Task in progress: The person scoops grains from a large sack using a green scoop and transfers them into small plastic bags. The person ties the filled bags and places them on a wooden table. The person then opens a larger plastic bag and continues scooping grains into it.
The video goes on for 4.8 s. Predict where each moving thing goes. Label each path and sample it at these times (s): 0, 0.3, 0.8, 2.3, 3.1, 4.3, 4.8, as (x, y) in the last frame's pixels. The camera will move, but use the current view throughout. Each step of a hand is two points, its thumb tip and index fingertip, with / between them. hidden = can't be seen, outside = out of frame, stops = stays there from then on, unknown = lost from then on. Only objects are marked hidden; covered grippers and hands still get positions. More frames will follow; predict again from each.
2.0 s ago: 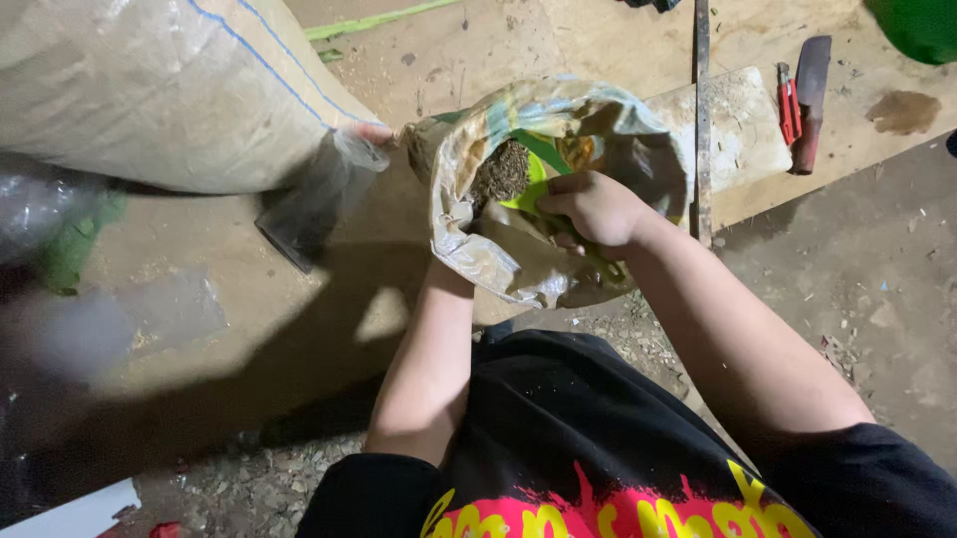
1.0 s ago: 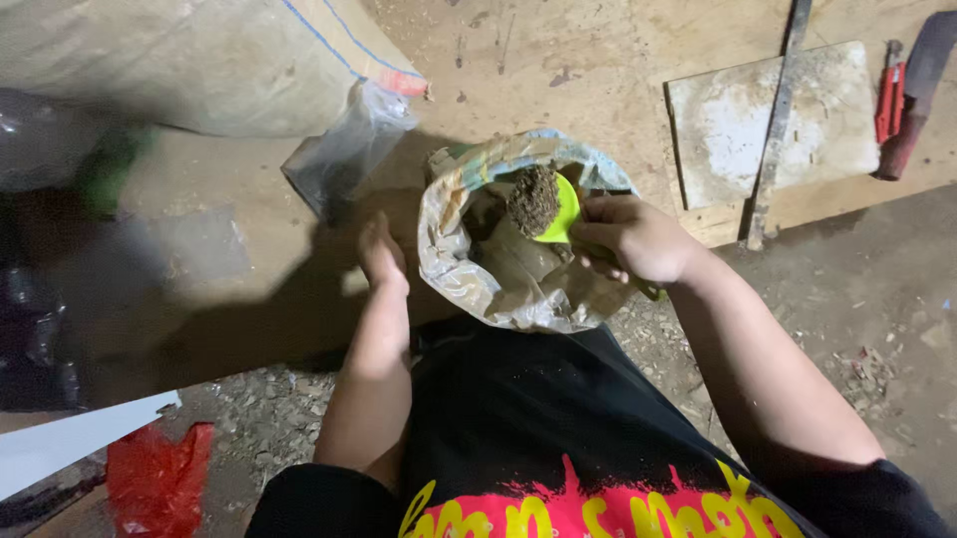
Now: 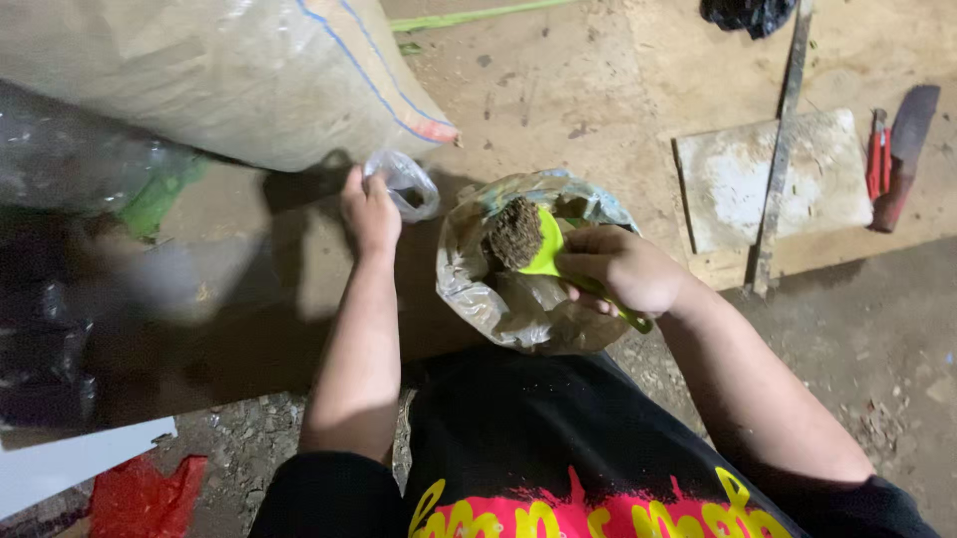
lime green plastic scoop: (540, 245) (479, 222) (421, 212) (403, 182) (524, 213) (528, 214) (542, 200)
small clear plastic bag of grain: (404, 187) (363, 232) (334, 293) (333, 297) (309, 223) (363, 228) (363, 228)
left hand: (378, 170)/(379, 171) (346, 184)/(344, 175) (354, 200)/(374, 214) (342, 211)/(362, 207) (302, 183)/(313, 177) (303, 170)/(285, 178) (469, 262)/(453, 239)
right hand: (562, 261)/(569, 285) (497, 239)/(508, 264) (451, 234)/(466, 227) (418, 229)/(423, 206) (533, 255)/(533, 220) (526, 252)/(537, 225) (551, 235)/(549, 216)

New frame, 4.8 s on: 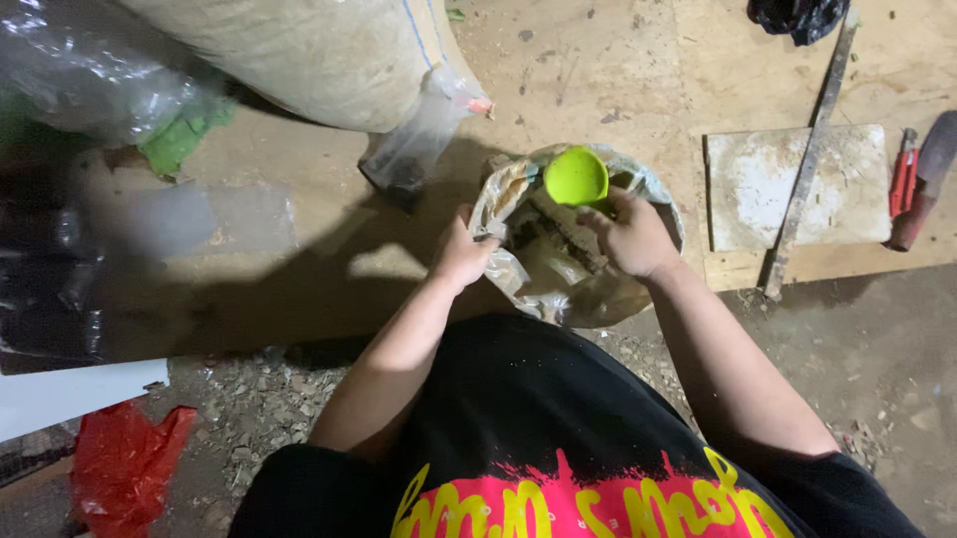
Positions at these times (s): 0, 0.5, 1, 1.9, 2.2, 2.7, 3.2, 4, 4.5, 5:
lime green plastic scoop: (579, 181) hidden hidden hidden (567, 166) hidden hidden (645, 250) (609, 231) hidden
small white and green woven sack: (571, 239) (599, 165) (672, 157) (839, 179) (817, 188) (786, 193) (787, 231) (684, 228) (618, 216) (608, 195)
left hand: (499, 239)/(484, 218) (510, 215)/(504, 177) (530, 169)/(544, 107) (521, 132)/(536, 85) (524, 129)/(554, 79) (551, 128)/(581, 89) (571, 191)/(600, 165) (585, 322)/(530, 248) (518, 215)/(492, 212) (520, 188)/(509, 191)
right hand: (585, 214)/(583, 199) (618, 249)/(588, 249) (614, 205)/(599, 168) (647, 140)/(641, 104) (607, 142)/(605, 99) (578, 141)/(572, 98) (545, 170)/(536, 137) (547, 242)/(545, 219) (548, 263)/(555, 239) (561, 233)/(557, 225)

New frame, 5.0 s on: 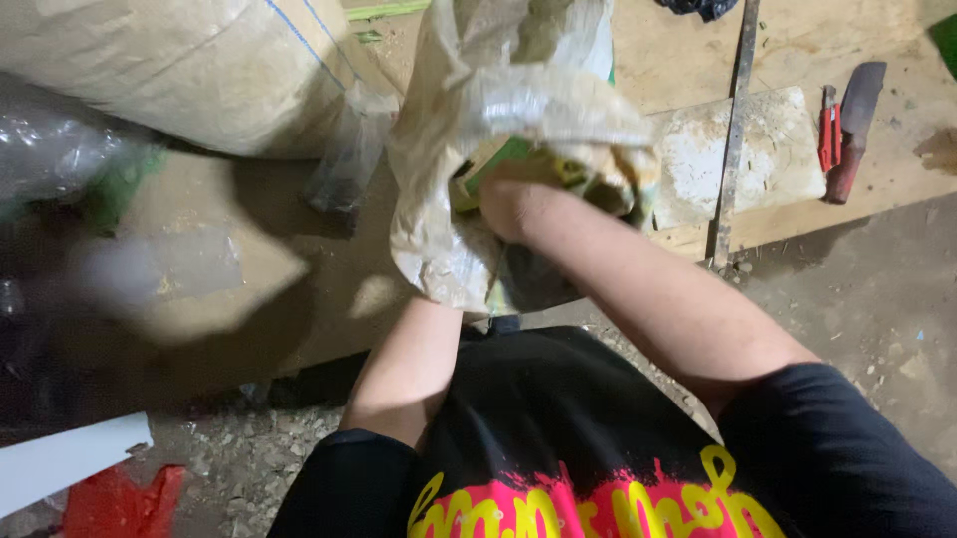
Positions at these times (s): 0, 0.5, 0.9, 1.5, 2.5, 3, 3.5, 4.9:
lime green plastic scoop: hidden hidden hidden hidden hidden hidden (432, 211) (574, 215)
small white and green woven sack: (516, 146) (478, 122) (349, 151) (335, 138) (473, 153) (407, 158) (410, 176) (529, 161)
left hand: (458, 165)/(454, 172) (431, 152)/(439, 141) (349, 127)/(373, 106) (326, 132)/(352, 116) (404, 127)/(428, 119) (367, 134)/(390, 126) (381, 156)/(401, 147) (443, 254)/(465, 250)
right hand: (502, 203)/(500, 198) (438, 141)/(429, 125) (418, 142)/(407, 125) (332, 157)/(319, 141) (413, 124)/(399, 104) (397, 154)/(377, 133) (470, 243)/(463, 248) (590, 240)/(577, 247)

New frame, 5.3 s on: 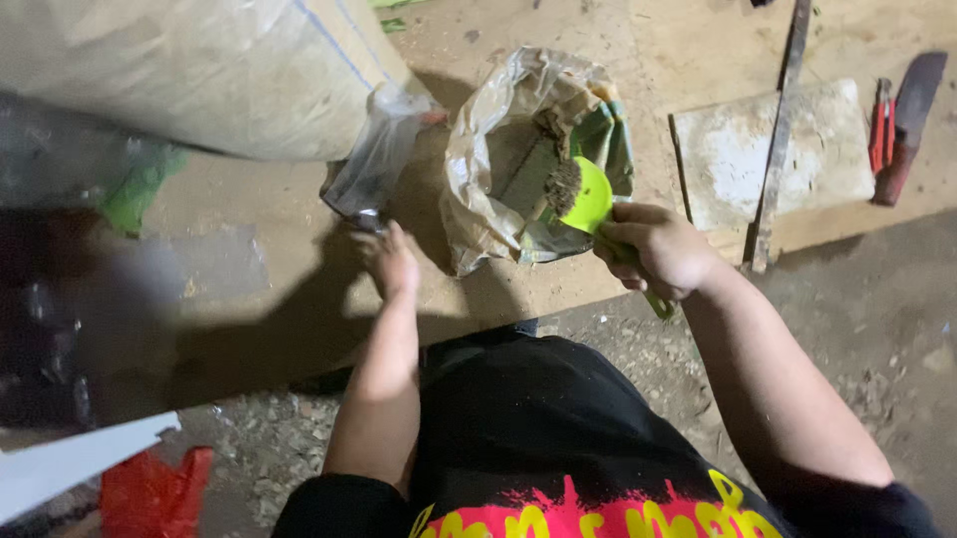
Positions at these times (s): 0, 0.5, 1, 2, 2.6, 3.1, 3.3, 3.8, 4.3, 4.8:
lime green plastic scoop: (589, 202) (567, 179) (548, 163) (434, 170) (402, 174) (445, 143) (506, 142) (522, 178) (564, 206) (589, 200)
small clear plastic bag of grain: (372, 157) (379, 140) (411, 188) (429, 189) (425, 184) (429, 184) (423, 189) (409, 201) (402, 226) (401, 248)
small white and green woven sack: (532, 161) (532, 161) (532, 161) (532, 161) (532, 161) (532, 161) (516, 185) (531, 217) (564, 235) (573, 237)
left hand: (387, 217)/(350, 229) (392, 121)/(374, 131) (358, 167)/(361, 170) (384, 172)/(392, 177) (375, 177)/(384, 181) (373, 183)/(383, 189) (363, 188)/(374, 192) (347, 210)/(357, 208) (339, 248)/(353, 250) (350, 276)/(353, 270)
right hand: (607, 227)/(594, 232) (581, 205)/(565, 206) (566, 188)/(551, 192) (454, 178)/(458, 173) (437, 180)/(425, 162) (464, 173)/(463, 138) (496, 195)/(527, 145) (518, 229)/(547, 173) (573, 241)/(597, 198) (578, 228)/(628, 202)

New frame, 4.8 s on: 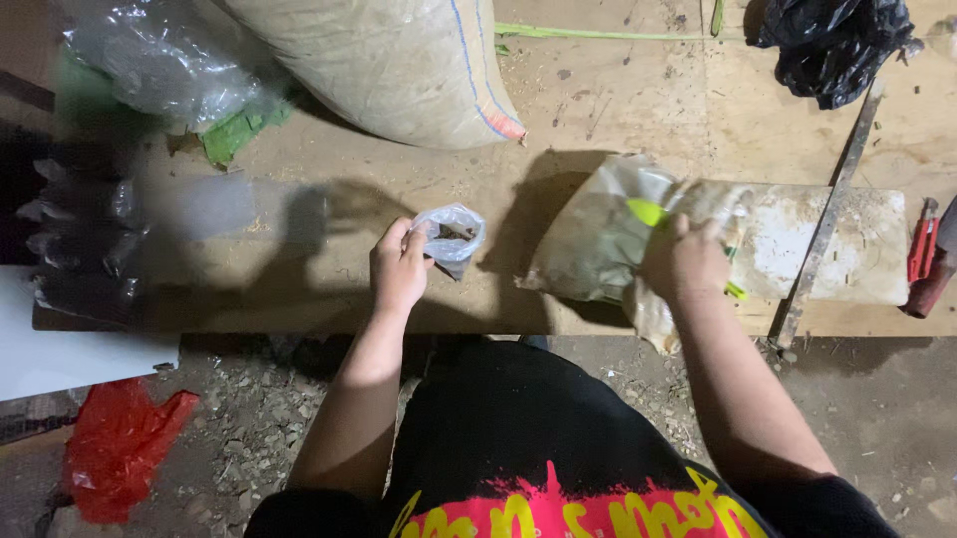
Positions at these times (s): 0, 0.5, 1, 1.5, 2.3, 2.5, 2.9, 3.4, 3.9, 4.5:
lime green plastic scoop: (652, 215) (553, 224) (482, 239) (491, 236) (471, 268) stops
small clear plastic bag of grain: (450, 239) (440, 234) (402, 239) (359, 233) (330, 184) (342, 152) (376, 163) (422, 254) (406, 240) (424, 219)
left hand: (423, 225)/(425, 223) (409, 223)/(415, 225) (369, 231)/(380, 235) (322, 220)/(337, 223) (335, 221)/(316, 173) (392, 227)/(369, 150) (400, 206)/(409, 194) (439, 247)/(439, 250) (362, 220)/(376, 212) (426, 227)/(421, 198)
right hand: (636, 239)/(687, 227) (578, 267)/(583, 201) (503, 276)/(509, 229) (498, 264)/(514, 230) (370, 168)/(374, 169) (353, 133)/(352, 141) (351, 182)/(397, 118) (446, 152)/(437, 160) (414, 191)/(410, 165) (421, 231)/(422, 228)

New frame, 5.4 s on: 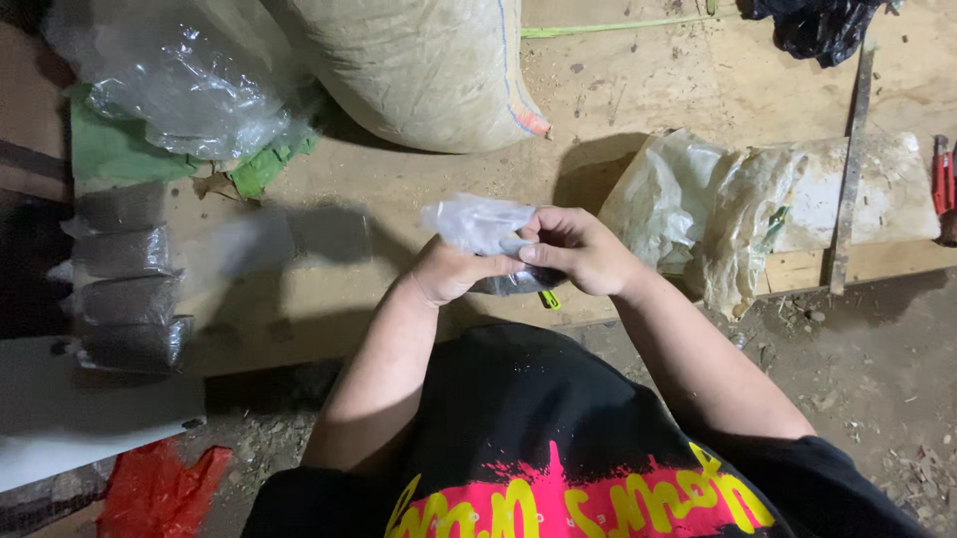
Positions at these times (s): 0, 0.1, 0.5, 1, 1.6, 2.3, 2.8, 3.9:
small clear plastic bag of grain: (496, 251) (498, 246) (486, 225) (514, 225) (517, 223) (538, 225) (524, 221) (430, 237)
left hand: (518, 268)/(527, 228) (517, 257)/(525, 224) (504, 234)/(495, 179) (515, 246)/(511, 153) (521, 223)/(524, 211) (534, 229)/(517, 197) (519, 223)/(510, 198) (430, 235)/(429, 222)
right hand: (521, 253)/(526, 252) (525, 250)/(536, 249) (535, 271)/(505, 239) (536, 241)/(548, 213) (547, 238)/(544, 217) (557, 234)/(565, 215) (551, 237)/(560, 210) (453, 238)/(458, 245)

